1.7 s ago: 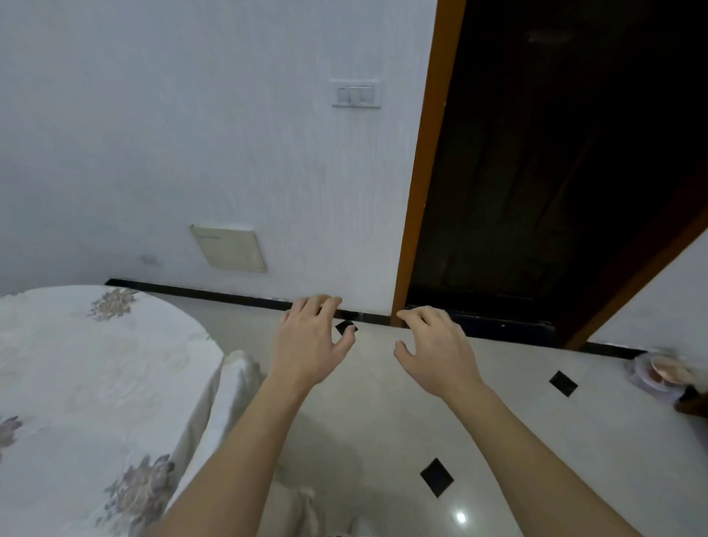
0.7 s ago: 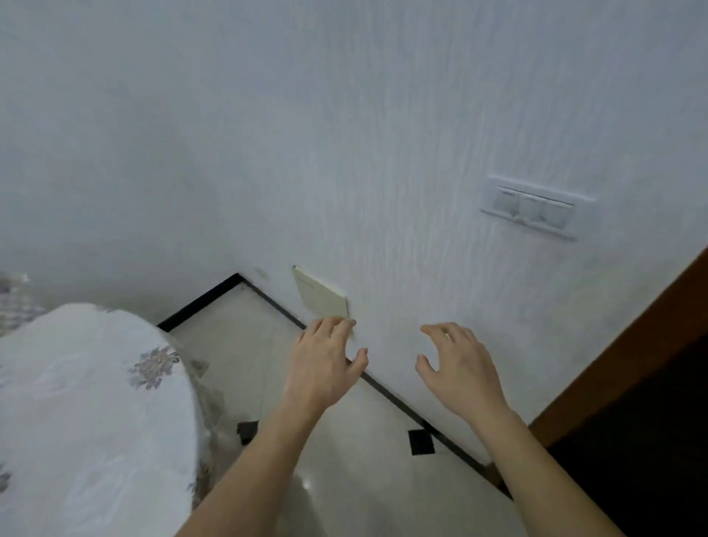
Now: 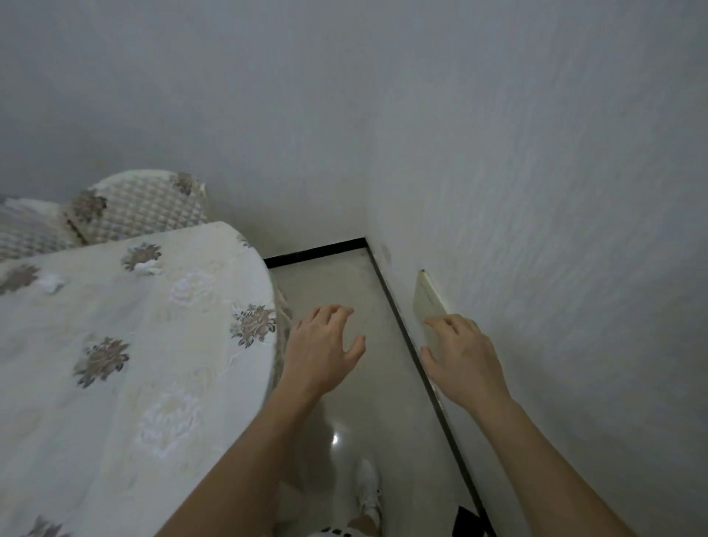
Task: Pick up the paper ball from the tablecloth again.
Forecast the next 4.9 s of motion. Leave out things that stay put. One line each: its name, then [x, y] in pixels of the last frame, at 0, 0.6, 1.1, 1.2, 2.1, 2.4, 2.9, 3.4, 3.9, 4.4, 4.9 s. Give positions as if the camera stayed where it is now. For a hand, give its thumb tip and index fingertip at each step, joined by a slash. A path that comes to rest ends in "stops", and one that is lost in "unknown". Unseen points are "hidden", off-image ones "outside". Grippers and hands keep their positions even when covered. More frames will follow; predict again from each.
left hand: [361, 336]/[349, 311] [309, 224]/[299, 214] [277, 183]/[266, 178] [271, 174]/[260, 171] [189, 130]/[175, 131] [150, 130]/[138, 134] [118, 189]/[109, 195] [155, 212]/[152, 224] [151, 230]/[150, 242] [137, 258]/[135, 269] [142, 258]/[149, 263]
right hand: [426, 349]/[431, 325] [362, 228]/[364, 215] [317, 184]/[315, 178] [308, 172]/[306, 167] [215, 128]/[207, 123] [177, 127]/[167, 122] [115, 162]/[100, 163] [121, 196]/[109, 202] [109, 223]/[97, 231] [60, 268]/[33, 281] [58, 278]/[49, 284]

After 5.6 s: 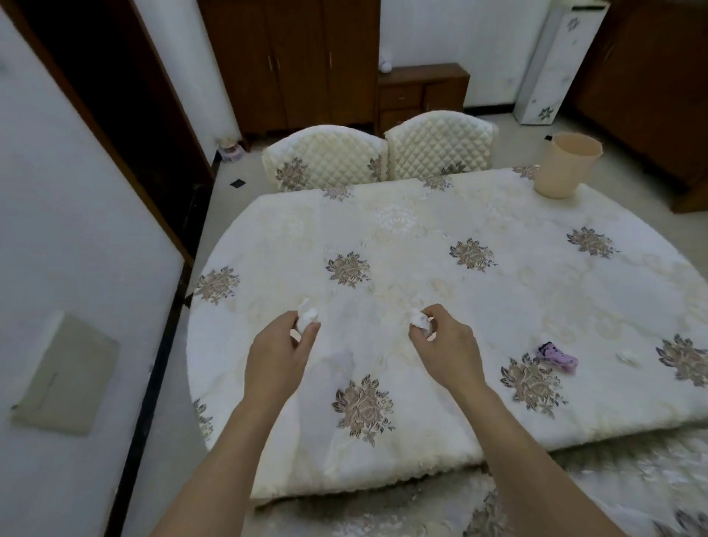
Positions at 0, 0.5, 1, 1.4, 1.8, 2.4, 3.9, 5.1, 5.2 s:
white crumpled paper ball: [306, 317] [365, 329] [599, 419] outside outside outside outside [635, 94] [619, 93]
white crumpled paper ball: [420, 320] [466, 340] outside outside outside outside outside [666, 90] [647, 89]
left hand: [314, 323]/[304, 334] [375, 339]/[353, 357] [613, 440]/[578, 442] outside outside outside outside [652, 87]/[649, 95] [635, 87]/[635, 93]
right hand: [415, 328]/[419, 328] [457, 348]/[466, 354] outside outside outside outside outside [669, 88]/[672, 95] [650, 88]/[652, 93]

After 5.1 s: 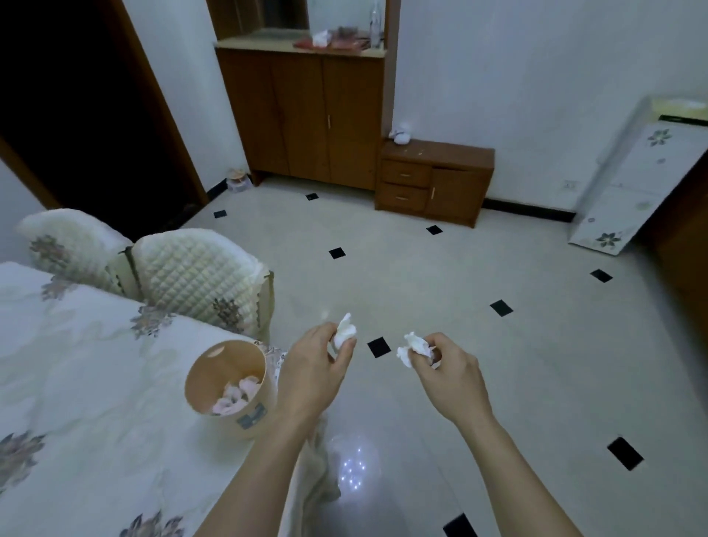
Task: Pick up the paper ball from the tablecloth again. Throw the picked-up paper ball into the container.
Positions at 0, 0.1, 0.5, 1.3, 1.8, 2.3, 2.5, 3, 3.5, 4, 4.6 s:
white crumpled paper ball: [344, 332] [333, 314] [289, 261] [174, 361] [175, 372] hidden hidden hidden hidden hidden hidden
white crumpled paper ball: [415, 349] [400, 327] [341, 252] [211, 306] [194, 332] hidden hidden hidden hidden hidden hidden
left hand: [349, 339]/[338, 352] [339, 321]/[329, 333] [295, 263]/[292, 270] [186, 358]/[180, 368] [190, 367]/[173, 381] [195, 366]/[156, 378] [174, 362]/[133, 373] [118, 496]/outside outside unknown
right hand: [414, 350]/[425, 364] [399, 328]/[408, 340] [341, 252]/[354, 261] [213, 309]/[211, 305] [202, 331]/[189, 327] [209, 334]/[183, 327] [189, 323]/[161, 315] [135, 417]/[87, 424] outside outside unknown

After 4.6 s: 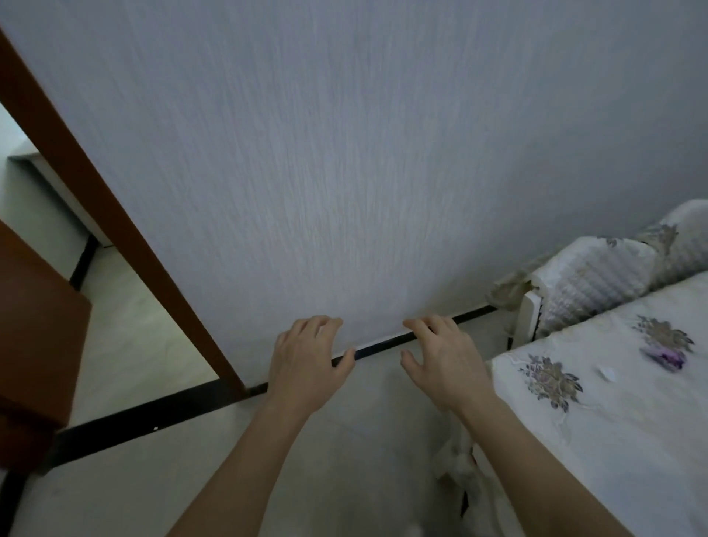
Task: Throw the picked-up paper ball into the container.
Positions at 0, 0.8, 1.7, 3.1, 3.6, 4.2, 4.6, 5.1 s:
purple crumpled wrapper: [665, 357] [665, 357] [665, 357] [665, 357] [668, 369] [699, 363] outside outside
small white paper scrap: [606, 373] [606, 373] [606, 373] [606, 373] [611, 374] [656, 380] outside outside
left hand: [351, 349]/[338, 323] [423, 197]/[417, 185] [634, 205]/[644, 206] [657, 348]/[703, 367] [661, 359]/[685, 376] [698, 356]/[690, 354] outside outside
right hand: [403, 353]/[407, 326] [451, 209]/[457, 199] [637, 227]/[653, 228] [603, 362]/[628, 385] [602, 368]/[607, 372] [658, 374]/[656, 378] outside outside

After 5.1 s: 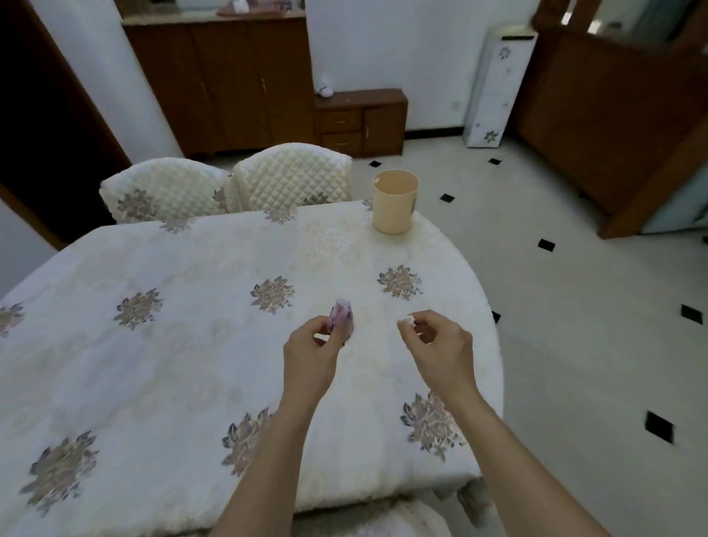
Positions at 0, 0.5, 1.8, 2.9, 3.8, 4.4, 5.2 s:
purple crumpled wrapper: [341, 317] [515, 343] [619, 231] [491, 123] [426, 113] [415, 149] [415, 176]
small white paper scrap: [407, 321] [604, 391] [679, 247] [526, 129] [421, 122] [412, 138] hidden
left hand: [346, 319]/[348, 338] [525, 352]/[511, 371] [632, 231]/[637, 243] [497, 123]/[500, 129] [425, 116]/[439, 119] [418, 152]/[422, 160] [408, 170]/[389, 173]
right hand: [401, 324]/[403, 332] [603, 389]/[598, 401] [683, 245]/[682, 255] [526, 127]/[527, 134] [426, 119]/[426, 126] [416, 138]/[418, 139] [404, 158]/[388, 159]

